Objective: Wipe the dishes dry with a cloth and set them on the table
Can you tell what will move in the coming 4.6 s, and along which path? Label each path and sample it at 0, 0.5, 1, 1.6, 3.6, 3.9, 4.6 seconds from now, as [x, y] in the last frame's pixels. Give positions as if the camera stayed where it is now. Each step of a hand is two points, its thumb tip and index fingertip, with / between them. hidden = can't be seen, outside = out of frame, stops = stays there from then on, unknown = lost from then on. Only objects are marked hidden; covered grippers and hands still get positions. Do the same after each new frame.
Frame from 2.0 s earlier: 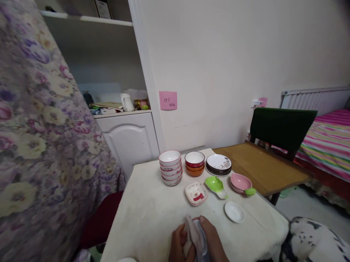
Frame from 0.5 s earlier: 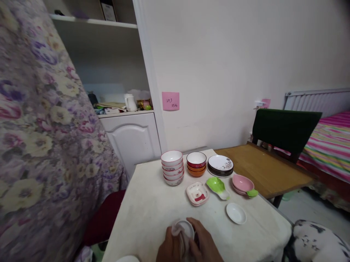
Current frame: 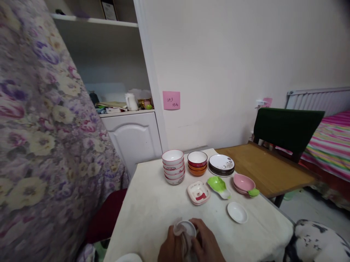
pale grey cloth: [184, 240] [184, 241] [185, 243] [187, 245] hidden hidden [188, 246]
small white dish: [189, 230] [189, 231] [188, 231] [188, 233] [237, 210] [237, 215] [237, 215]
right hand: [195, 240]/[188, 225] [195, 238]/[186, 227] [196, 238]/[187, 231] [198, 237]/[188, 233] [247, 212]/[242, 209] [246, 205]/[245, 201] [192, 242]/[188, 243]

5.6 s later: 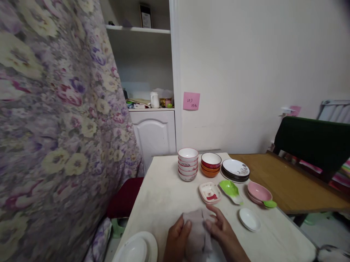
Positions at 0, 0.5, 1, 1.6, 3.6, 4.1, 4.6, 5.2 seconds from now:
pale grey cloth: [197, 233] [201, 232] [205, 230] [202, 228] hidden [188, 235] [187, 237] hidden
small white dish: [134, 251] [134, 251] [134, 251] [134, 251] [133, 261] [188, 210] [191, 226] [196, 232]
left hand: [193, 221]/[196, 220] [191, 217]/[190, 225] [194, 228]/[193, 212] [191, 221]/[187, 222] unknown

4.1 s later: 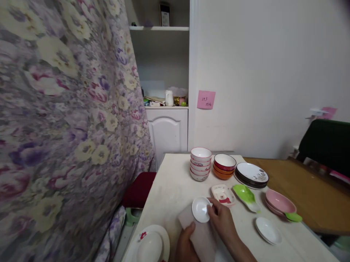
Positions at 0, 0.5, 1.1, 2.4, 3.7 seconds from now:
pale grey cloth: [200, 234] [200, 236] hidden [201, 221] [201, 221]
small white dish: [202, 210] [205, 226] [210, 233] [208, 228] [208, 228]
left hand: [195, 220]/[199, 214] [189, 210]/[199, 205] unknown
right hand: [208, 205]/[204, 201] [211, 220]/[201, 214] [211, 224]/[204, 222] [213, 222]/[209, 223] [214, 225]/[209, 223]

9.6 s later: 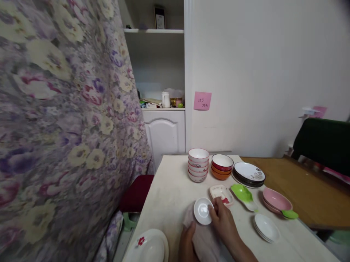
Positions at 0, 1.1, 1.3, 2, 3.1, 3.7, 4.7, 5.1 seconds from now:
pale grey cloth: [203, 237] [198, 222] [199, 225] [197, 221] stops
small white dish: [203, 211] [202, 218] [206, 226] [205, 231] [205, 229] [206, 231] [204, 227] [206, 228]
left hand: [196, 220]/[201, 215] [202, 221]/[203, 212] [203, 222]/[202, 214] [197, 222]/[197, 218] stops
right hand: [209, 206]/[210, 209] [208, 218]/[205, 219] [211, 219]/[207, 222] [209, 224]/[202, 216] [213, 227]/[206, 223] [211, 227]/[205, 219] [213, 227]/[208, 220] [213, 228]/[209, 220]

